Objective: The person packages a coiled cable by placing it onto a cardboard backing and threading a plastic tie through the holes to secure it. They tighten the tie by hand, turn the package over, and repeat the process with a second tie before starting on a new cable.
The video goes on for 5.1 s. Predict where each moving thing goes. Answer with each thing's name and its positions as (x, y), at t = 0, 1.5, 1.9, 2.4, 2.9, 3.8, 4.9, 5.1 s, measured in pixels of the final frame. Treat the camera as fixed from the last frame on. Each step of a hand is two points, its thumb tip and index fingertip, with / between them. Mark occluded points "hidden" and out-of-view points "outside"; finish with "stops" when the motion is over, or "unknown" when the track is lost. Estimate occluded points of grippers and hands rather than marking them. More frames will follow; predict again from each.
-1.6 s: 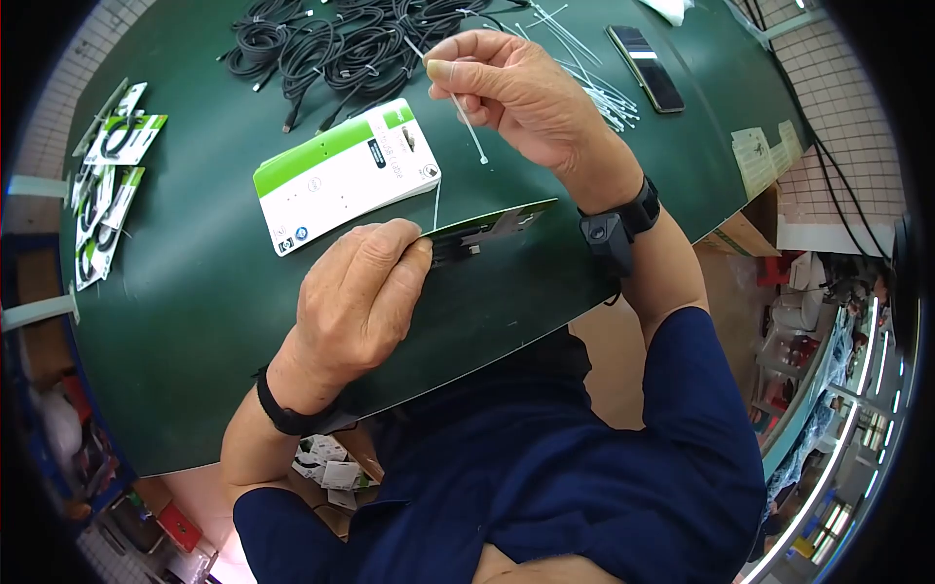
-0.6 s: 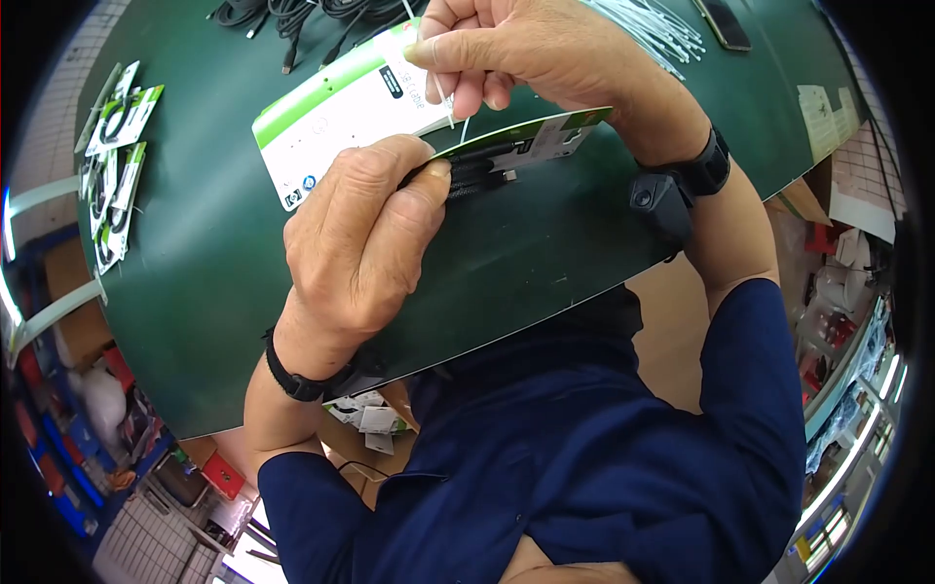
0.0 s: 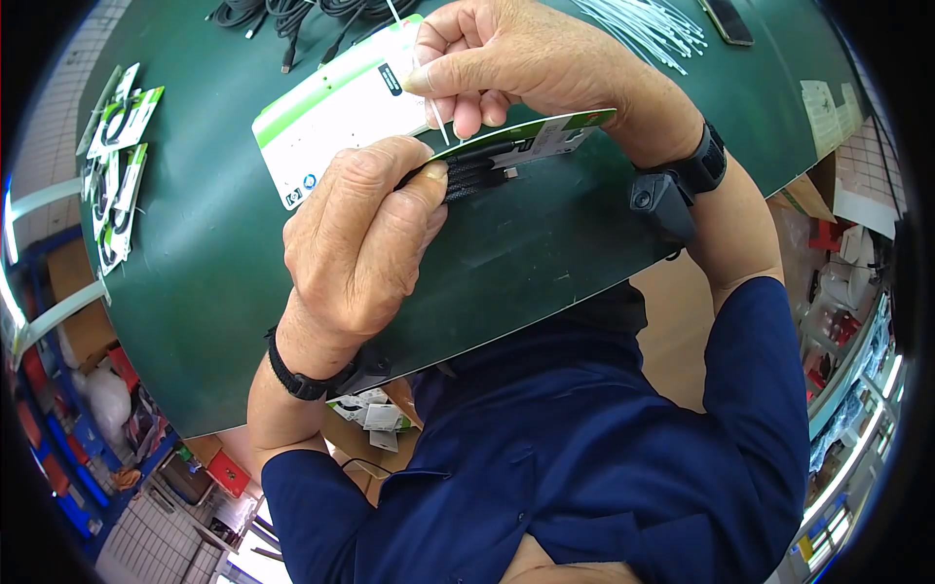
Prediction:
green and white backing card with coiled black cable: (484, 161) (489, 164) (484, 167) (459, 173) (435, 180) (457, 188) (474, 195) (476, 190)
white zip tie: (421, 67) (461, 178) (492, 212) (445, 116) (390, 82) (381, 119) (386, 135) (381, 121)
left hand: (429, 194)/(427, 171) (434, 186)/(434, 172) (434, 190)/(434, 178) (409, 180)/(394, 160) (391, 164)/(381, 147) (412, 162)/(412, 140) (424, 171)/(429, 145) (423, 171)/(423, 154)
right hand: (413, 82)/(434, 98) (430, 114)/(434, 139) (433, 130)/(449, 143) (452, 39)/(427, 46) (434, 145)/(396, 89) (372, 128)/(395, 102) (369, 129)/(379, 110) (386, 120)/(372, 92)

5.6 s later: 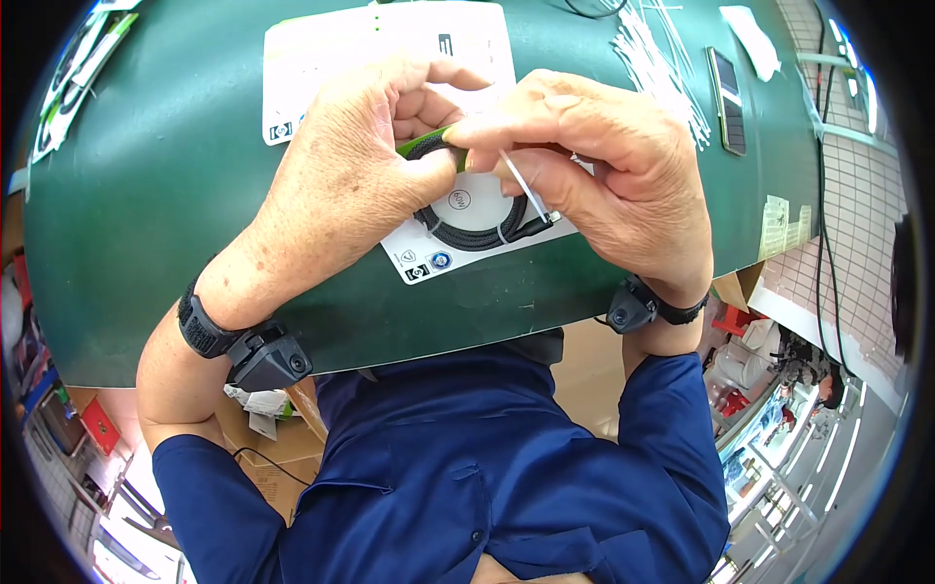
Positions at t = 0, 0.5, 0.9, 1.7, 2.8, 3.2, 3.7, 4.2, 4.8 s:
green and white backing card with coiled black cable: (486, 193) (490, 184) (488, 169) hidden (488, 178) (496, 158) (518, 138) (533, 185) (529, 210)
white zip tie: (513, 171) (495, 108) (503, 131) (489, 124) (468, 141) (445, 133) (437, 111) (487, 145) (491, 137)
left hand: (452, 155)/(485, 112) (459, 142)/(498, 97) (439, 138)/(492, 80) unknown
right hand: (501, 161)/(463, 125) (511, 153)/(482, 133) (505, 165)/(536, 167) (493, 159)/(541, 175) (484, 179)/(503, 184) (609, 93)/(629, 82) (504, 196)/(492, 85) (502, 114)/(520, 92) (515, 101)/(517, 92)

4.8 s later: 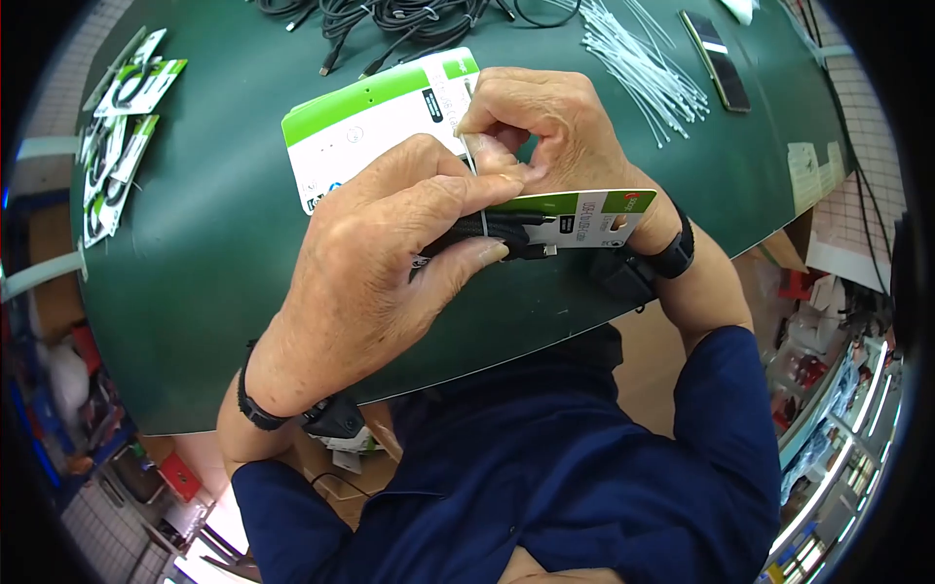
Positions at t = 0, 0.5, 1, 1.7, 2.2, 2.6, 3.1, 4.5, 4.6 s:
green and white backing card with coiled black cable: (511, 231) (523, 229) (396, 50) (433, 75) (448, 98) (434, 118) (496, 60) (488, 56) (486, 68)
white zip tie: (476, 175) (474, 185) (324, 96) hidden hidden hidden (439, 62) (410, 83) (421, 87)
left hand: (475, 255)/(514, 188) (477, 241)/(505, 208) (358, 95)/(334, 48) (403, 106)/(411, 78) (411, 95)/(430, 79) (367, 93)/(415, 86) (457, 129)/(437, 72) (462, 144)/(452, 122) (415, 163)/(403, 120)
right hand: (488, 138)/(485, 131) (498, 158)/(498, 151) (525, 52)/(484, 31) (467, 104)/(444, 96) (486, 71)/(438, 84) (467, 90)/(434, 92) (548, 11)/(496, 27) (581, 6)/outside outside

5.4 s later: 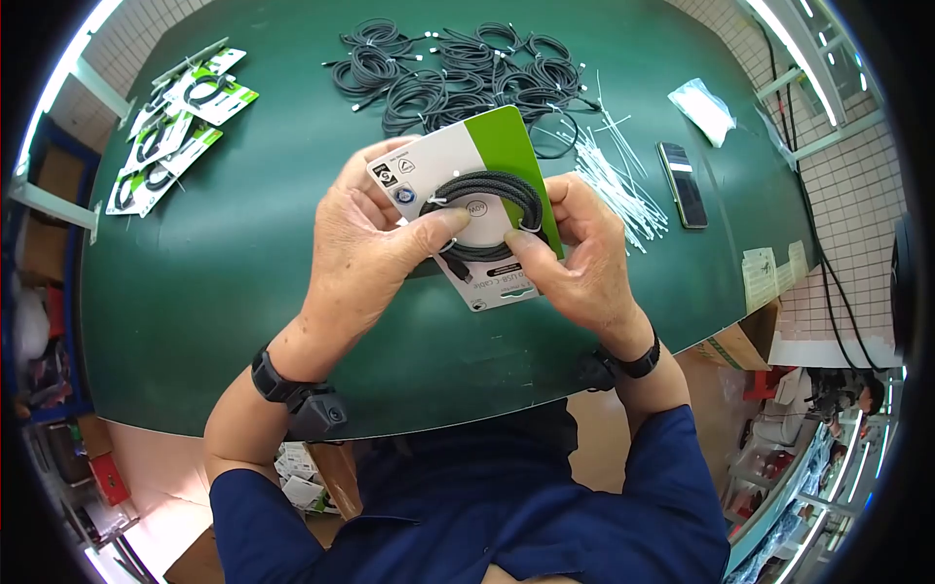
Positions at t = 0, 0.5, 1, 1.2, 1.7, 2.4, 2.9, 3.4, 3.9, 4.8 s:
green and white backing card with coiled black cable: (479, 213) (470, 214) (474, 228) (477, 224) (457, 186) (451, 192) (445, 189) (438, 190) (422, 185) (423, 191)
white zip tie: (530, 229) hidden hidden hidden (504, 196) (475, 90) (478, 90) (474, 115) (471, 116) (483, 129)
white zip tie: hidden hidden hidden hidden hidden (622, 202) (583, 161) (535, 191) (538, 262) (527, 258)
left hand: (458, 211)/(423, 150) (451, 211)/(449, 176) (462, 229)/(458, 193) (464, 225)/(461, 192) (422, 198)/(419, 157) (454, 228)/(431, 162) (451, 225)/(458, 187) (445, 224)/(444, 201) (444, 229)/(425, 214) (450, 240)/(431, 228)
right hand: (509, 234)/(519, 206) (512, 235)/(523, 175) (498, 220)/(495, 196) (500, 214)/(502, 191) (615, 218)/(623, 210) (627, 206)/(631, 199) (585, 133)/(574, 131) (533, 161)/(521, 153) (502, 240)/(505, 215) (484, 246)/(492, 226)

